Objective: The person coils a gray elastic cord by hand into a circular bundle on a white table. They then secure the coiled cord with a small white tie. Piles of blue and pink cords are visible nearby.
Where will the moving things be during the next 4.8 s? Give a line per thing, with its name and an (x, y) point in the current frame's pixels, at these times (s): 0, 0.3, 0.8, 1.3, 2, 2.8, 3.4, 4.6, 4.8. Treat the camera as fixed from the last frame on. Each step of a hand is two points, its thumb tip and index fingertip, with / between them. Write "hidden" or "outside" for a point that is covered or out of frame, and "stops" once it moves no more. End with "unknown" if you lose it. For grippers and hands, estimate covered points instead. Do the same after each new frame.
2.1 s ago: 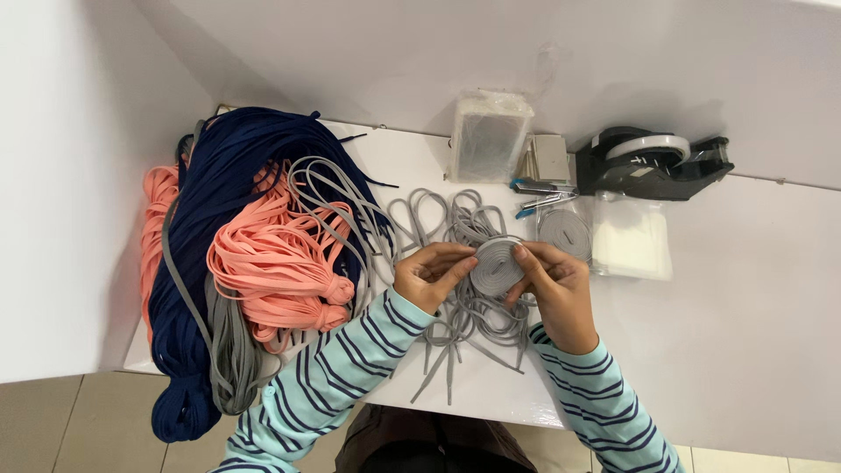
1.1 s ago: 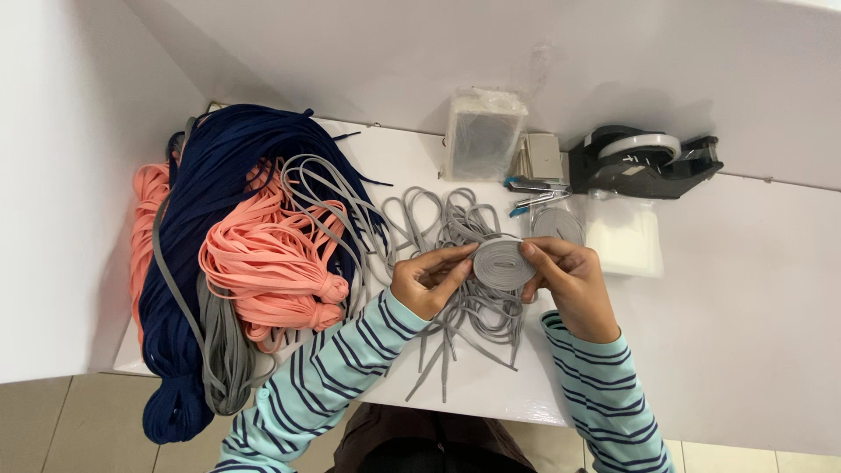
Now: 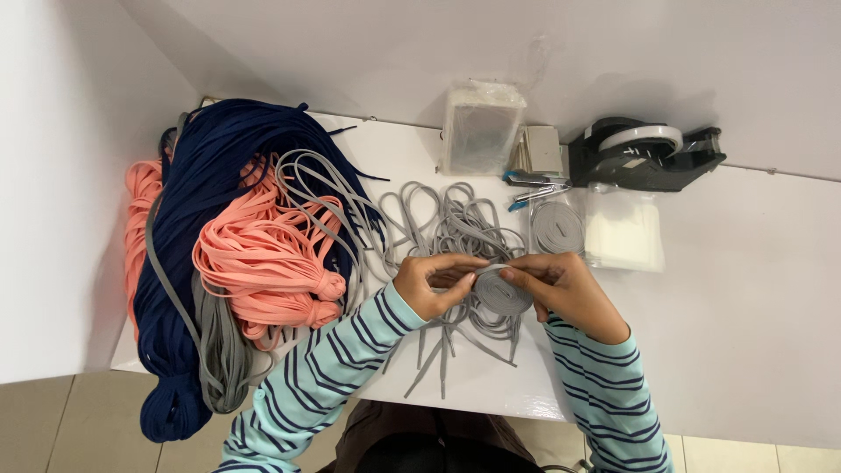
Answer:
coiled gray cord: (502, 290) (504, 289) (518, 268) (511, 274) (499, 291) (500, 285) (504, 293) (491, 301) (491, 295)
left hand: (474, 278)/(485, 262) (481, 290)/(484, 267) (456, 279)/(461, 295) (446, 264)/(443, 229) (473, 276)/(481, 269) (477, 272)/(481, 260) (472, 275)/(485, 265) (482, 278)/(486, 271) (479, 271)/(482, 261)
right hand: (511, 276)/(499, 270) (512, 275)/(501, 267) (536, 250)/(528, 243) (528, 262)/(519, 254) (508, 281)/(498, 270) (508, 271)/(500, 262) (520, 277)/(509, 269) (500, 282)/(491, 273) (502, 274)/(494, 265)

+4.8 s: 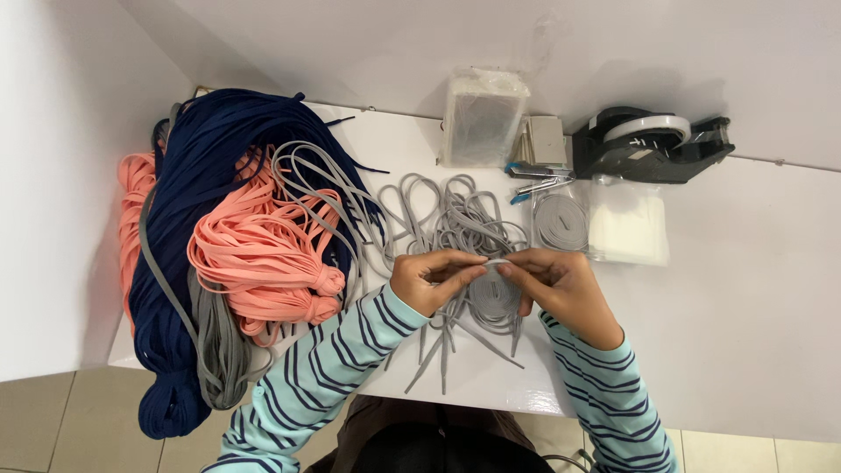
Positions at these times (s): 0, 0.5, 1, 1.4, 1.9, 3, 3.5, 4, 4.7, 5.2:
left hand: (481, 268)/(485, 256) (483, 275)/(489, 264) (480, 272)/(488, 261) (481, 269)/(486, 262) (478, 268)/(489, 263) (494, 286)/(500, 269) (480, 276)/(491, 264) (475, 276)/(492, 268) (481, 278)/(485, 267) (480, 276)/(486, 256)
right hand: (505, 270)/(497, 261) (509, 275)/(498, 265) (521, 267)/(511, 256) (511, 273)/(502, 264) (512, 269)/(506, 260) (512, 278)/(501, 271) (520, 272)/(509, 268) (530, 265)/(520, 261) (520, 269)/(509, 264) (530, 268)/(518, 259)

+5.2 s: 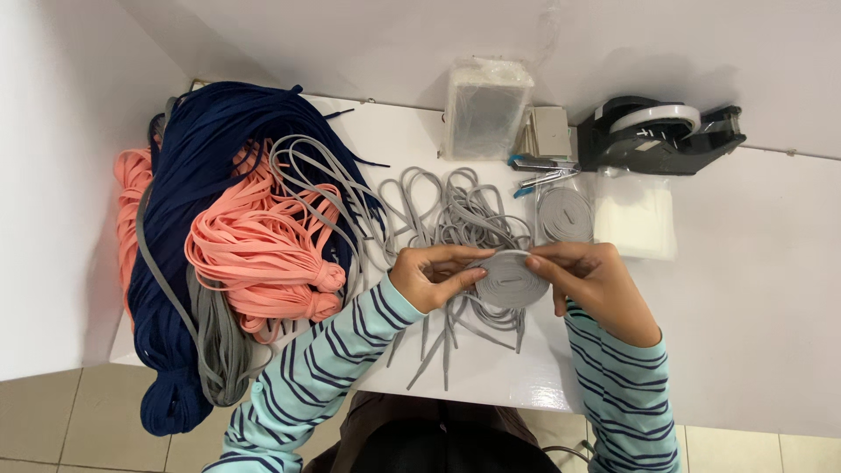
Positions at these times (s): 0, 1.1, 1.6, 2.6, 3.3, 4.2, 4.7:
coiled gray cord: (510, 279) (504, 292) (506, 281) (507, 274) (501, 261) (501, 293) (502, 264)
left hand: (483, 273)/(489, 252) (487, 281)/(490, 258) (481, 267)/(483, 256) (478, 262)/(480, 250) (475, 255)/(473, 243) (488, 271)/(487, 262) (476, 257)/(475, 246)
right hand: (534, 264)/(522, 255) (510, 275)/(499, 264) (514, 265)/(501, 254) (523, 252)/(513, 244) (526, 243)/(515, 235) (515, 273)/(503, 262) (524, 242)/(514, 235)

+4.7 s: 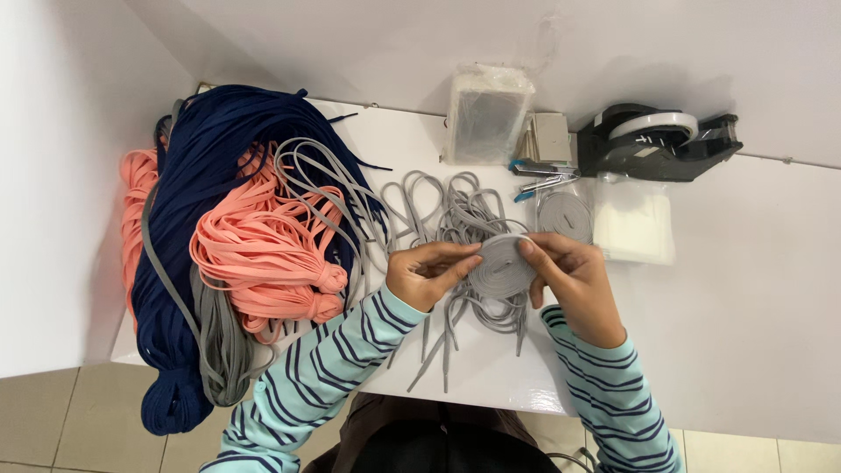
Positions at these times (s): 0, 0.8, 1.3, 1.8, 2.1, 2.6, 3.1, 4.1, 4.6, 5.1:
coiled gray cord: (502, 267) (495, 271) (498, 283) (493, 277) (492, 276) (493, 276) (487, 276) stops
left hand: (476, 259)/(476, 249) (473, 254)/(476, 239) (483, 263)/(482, 243) (482, 260)/(481, 240) (481, 257)/(477, 236) (475, 254)/(471, 243) (475, 251)/(469, 227) (474, 246)/(469, 237) (467, 245)/(462, 236) (468, 244)/(465, 234)
right hand: (524, 245)/(514, 238) (519, 249)/(506, 243) (494, 315)/(493, 242) (484, 312)/(486, 237) (482, 308)/(486, 240) (473, 305)/(477, 232) (498, 256)/(478, 236) (511, 250)/(494, 241) (499, 258)/(485, 249) (498, 261)/(489, 233)

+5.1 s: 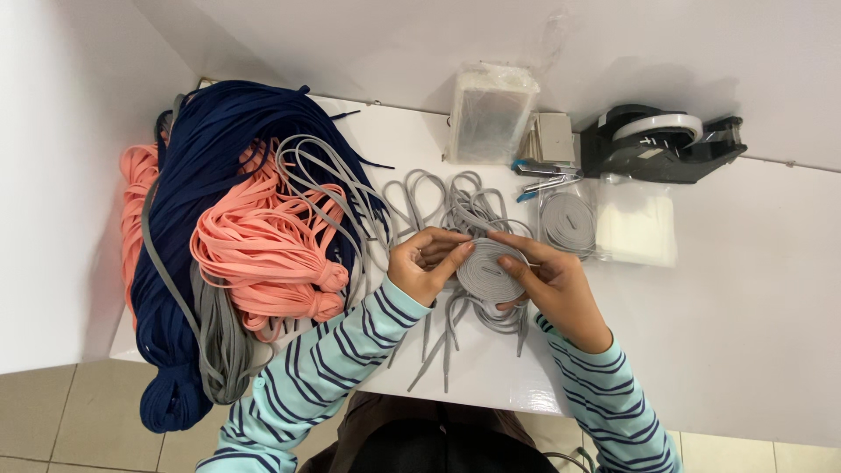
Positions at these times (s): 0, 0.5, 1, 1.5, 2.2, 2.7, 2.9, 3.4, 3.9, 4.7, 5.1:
coiled gray cord: (491, 271) (499, 254) (500, 252) (496, 261) (499, 255) (501, 248) (504, 248) (499, 244) (503, 246) (557, 221) (545, 211)
left hand: (470, 244)/(468, 234) (468, 238)/(473, 229) (474, 247)/(473, 236) (473, 246)/(471, 236) (468, 239)/(467, 232) (474, 252)/(467, 229) (480, 258)/(470, 230) (480, 257)/(472, 238) (479, 260)/(472, 241) (495, 205)/(485, 200) (490, 177)/(456, 168)
right hand: (501, 261)/(493, 234) (511, 246)/(504, 222) (520, 245)/(514, 221) (514, 255)/(505, 233) (518, 245)/(509, 219) (522, 243)/(517, 217) (522, 242)/(518, 219) (481, 282)/(513, 206) (486, 277)/(513, 209) (529, 243)/(570, 185) (520, 226)/(564, 179)

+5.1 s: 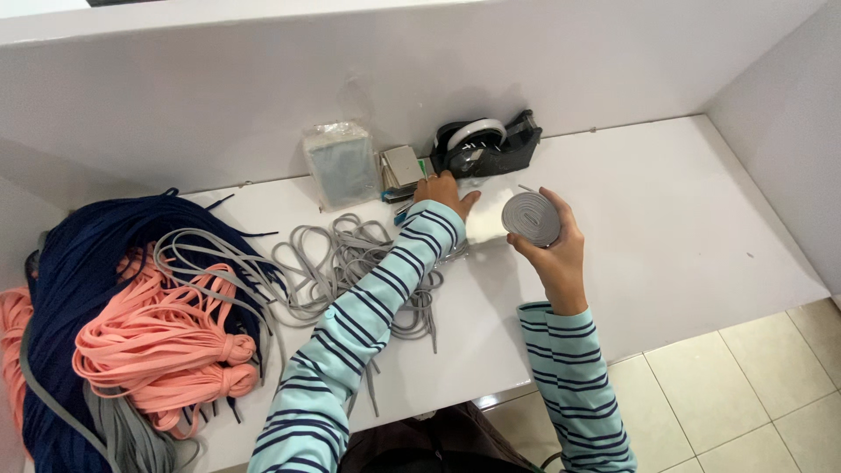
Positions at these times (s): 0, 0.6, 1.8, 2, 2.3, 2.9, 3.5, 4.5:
coiled gray cord: (531, 219) (528, 216) (511, 238) (500, 246) (495, 267) (491, 266) (496, 257) (479, 255)
small clear plastic bag: hidden (469, 157) (464, 243) (464, 243) (453, 259) (404, 228) (416, 234) (426, 235)
left hand: (479, 189)/(446, 181) (466, 168)/(465, 169) (455, 256)/(468, 237) (463, 254)/(446, 214) (468, 303)/(460, 237) (433, 224)/(412, 213) (447, 234)/(423, 221) (469, 249)/(451, 223)
right hand: (507, 235)/(548, 189) (507, 232)/(543, 188) (494, 264)/(523, 201) (486, 277)/(509, 208) (489, 301)/(496, 230) (479, 296)/(492, 228) (483, 281)/(504, 221) (465, 275)/(498, 215)

